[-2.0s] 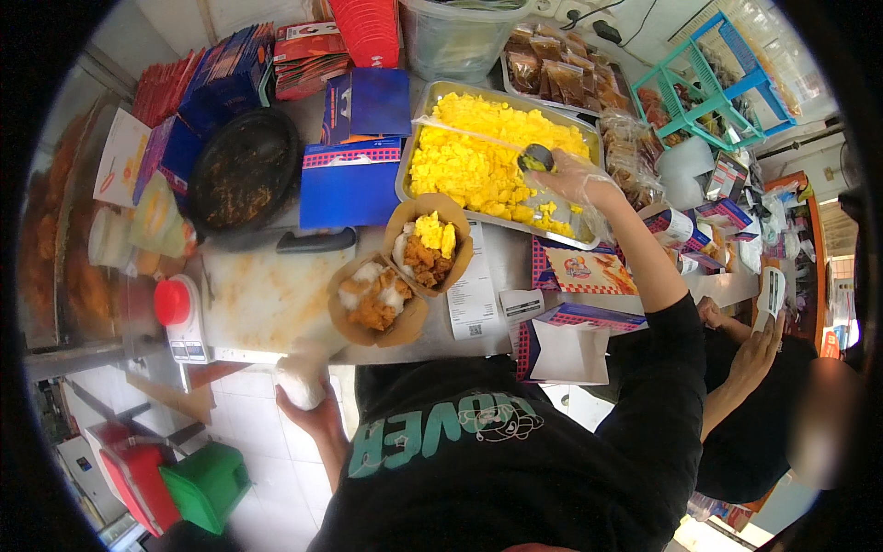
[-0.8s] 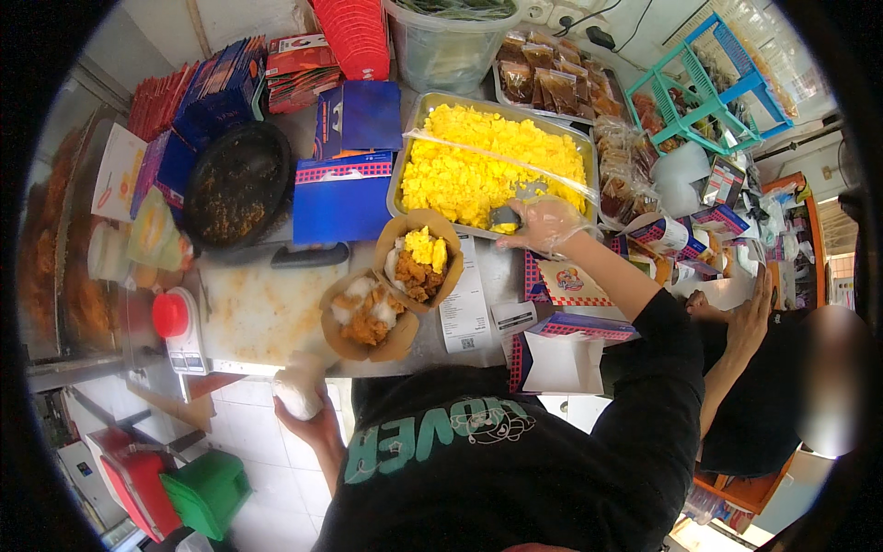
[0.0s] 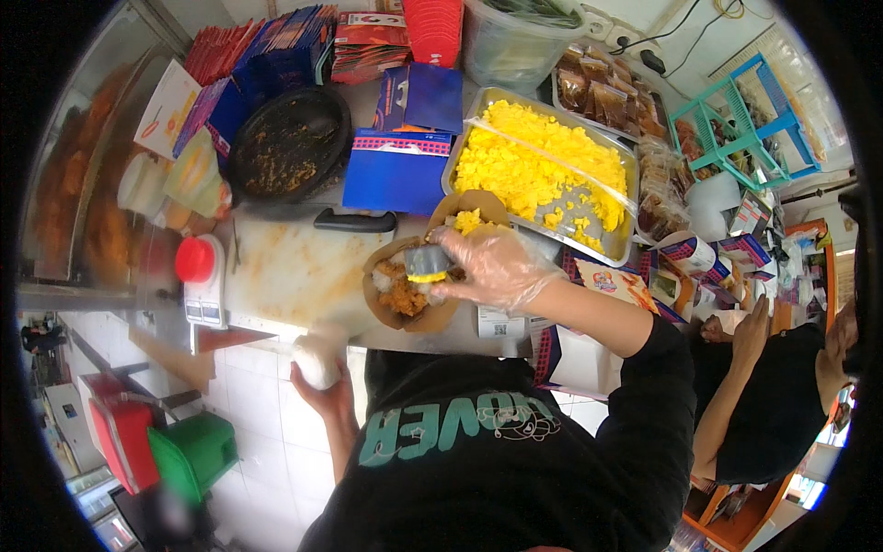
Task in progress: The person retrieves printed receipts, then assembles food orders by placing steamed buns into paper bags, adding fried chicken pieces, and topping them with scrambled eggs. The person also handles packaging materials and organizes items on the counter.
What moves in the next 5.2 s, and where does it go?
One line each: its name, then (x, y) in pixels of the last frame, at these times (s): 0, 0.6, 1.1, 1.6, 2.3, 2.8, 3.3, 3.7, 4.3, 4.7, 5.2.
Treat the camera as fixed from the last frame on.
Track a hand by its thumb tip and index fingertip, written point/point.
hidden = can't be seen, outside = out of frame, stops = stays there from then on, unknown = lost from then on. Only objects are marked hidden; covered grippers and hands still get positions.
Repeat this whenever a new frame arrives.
small metal scoop: (426, 264) (571, 193) (573, 221) stops
white paper-wrapped bun: (316, 364) (304, 369) (305, 364) (374, 375) (497, 302) (504, 292) (482, 364) (468, 351) (464, 350) (466, 346) (456, 356)
white paper-wrapped bun: (327, 341) (316, 343) (315, 337) (418, 360) (529, 310) (537, 300) (517, 369) (502, 355) (498, 353) (500, 349) (491, 353)
printed cardboard meal box: (577, 359) (577, 359) (577, 359) (577, 359) (585, 354) (595, 333) stops
short printed receipt: (538, 326) (538, 326) (538, 326) (538, 326) (538, 326) (538, 326) (538, 326) (544, 311) (539, 305) stops
left hand: (289, 363)/(302, 344) (281, 369)/(291, 348) (278, 365)/(291, 345) (349, 374)/(393, 315) (483, 278)/(512, 285) (489, 268)/(517, 274) (483, 345)/(509, 315) (468, 330)/(483, 308) (464, 332)/(481, 306) (465, 328)/(485, 309) (455, 333)/(473, 324)
right hand: (448, 293)/(442, 236) (565, 203)/(584, 201) (617, 191)/(619, 189) (626, 351)/(634, 326) (576, 366)/(586, 345) (588, 339)/(586, 321) (583, 347)/(581, 340) (560, 319)/(555, 309) (539, 272)/(546, 271) (612, 99)/(616, 102) (508, 21)/(522, 12)

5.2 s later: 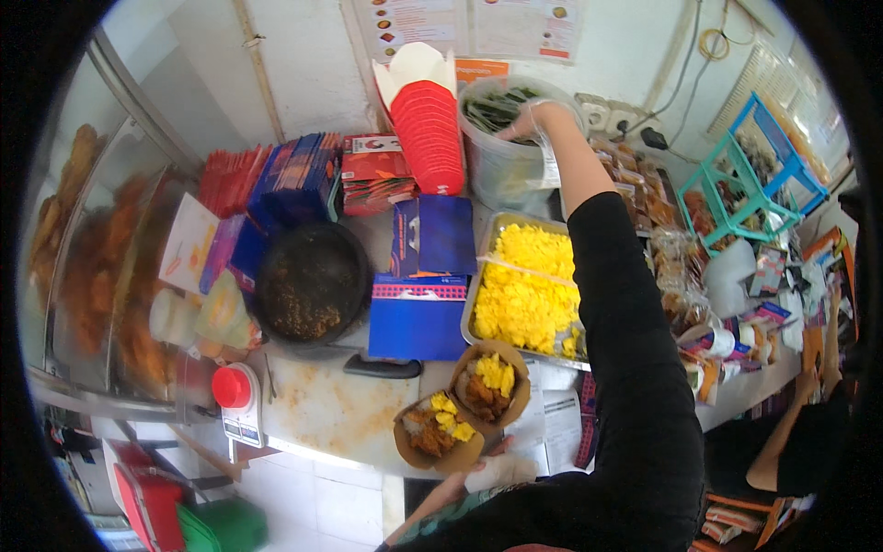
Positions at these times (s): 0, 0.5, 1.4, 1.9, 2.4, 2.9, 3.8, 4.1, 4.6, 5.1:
white paper-wrapped bun: (486, 476) (481, 477) (478, 477) (478, 477) (486, 481) (471, 496) (470, 491) (460, 491) (434, 494) (432, 493)
white paper-wrapped bun: (519, 471) (516, 470) (511, 468) (511, 462) (519, 475) (506, 491) (502, 488) (493, 485) (467, 483) (464, 484)
clear packet of green sauce: hidden hidden (521, 58) (505, 116) (471, 236) (456, 409) (443, 423) stops
clear packet of green sauce: hidden hidden hidden hidden (486, 230) (486, 400) (483, 387) stops
left hand: (483, 458)/(501, 444) (493, 445)/(512, 434) (467, 454)/(488, 448) (472, 457)/(492, 451) (475, 468)/(497, 460) (461, 489)/(496, 458) (460, 484)/(489, 462) (449, 483)/(472, 468) (414, 480)/(426, 471) (426, 458)/(437, 453)
right hand: (507, 134)/(521, 118) (519, 132)/(527, 121) (529, 52)/(532, 56) (508, 132)/(524, 120) (498, 218)/(502, 196) (423, 387)/(432, 364) (680, 215)/(676, 203) (665, 209)/(667, 204) (631, 184)/(637, 195) (647, 178)/(650, 180)

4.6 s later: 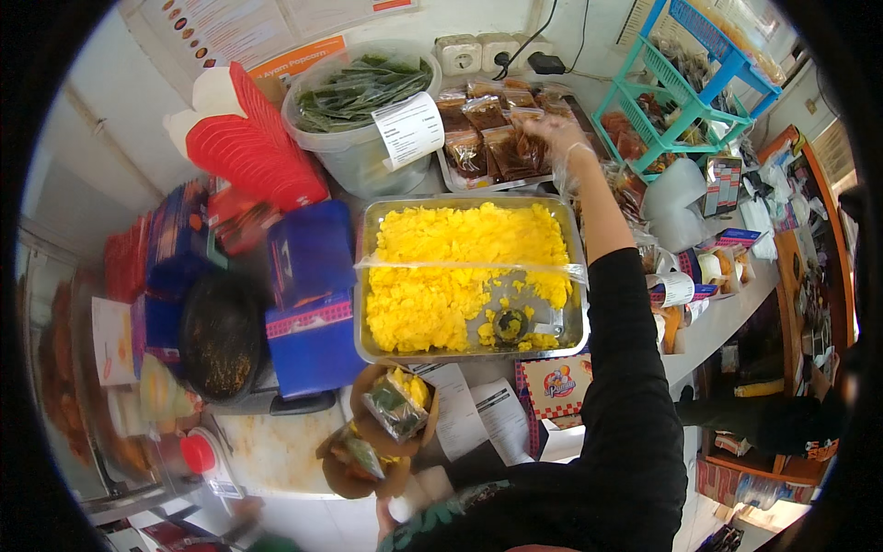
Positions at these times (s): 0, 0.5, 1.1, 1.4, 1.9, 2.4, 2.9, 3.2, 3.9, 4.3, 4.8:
white paper-wrapped bun: (407, 500) (403, 500) (413, 501) (418, 501) (426, 501) (410, 517) (464, 521) (487, 459) (679, 400) (583, 368) (560, 367)
white paper-wrapped bun: (435, 483) (431, 485) (439, 486) (443, 486) (451, 486) (434, 503) (565, 458) (566, 410) (587, 447) stops
printed cardboard meal box: (555, 385) (555, 385) (555, 385) (555, 385) (555, 385) (555, 385) (555, 385) (555, 385) (577, 383) (564, 350) (568, 360)
clear packet of red-brown sauce: hidden hidden hidden (574, 97) (431, 330) (343, 460) stops
clear packet of red-brown sauce: hidden hidden hidden hidden (447, 315) (424, 361) (404, 399) stops
left hand: (382, 493)/(394, 478) (385, 470)/(398, 459) (388, 443)/(401, 436) (390, 450)/(403, 442) (408, 496)/(421, 483) (395, 516)/(416, 484) (457, 519)/(484, 492) (474, 453)/(485, 433) (538, 394)/(548, 370) (533, 334)/(528, 329) (535, 333)/(531, 326)
right hand: (528, 123)/(540, 133) (548, 111)/(552, 111) (554, 115)/(570, 116) (570, 83)/(582, 81) (423, 352)/(429, 334) (367, 461)/(356, 428) (583, 444)/(562, 434) (577, 399)/(593, 395) (691, 420)/(676, 370) (591, 386)/(583, 356) (568, 382)/(560, 353)

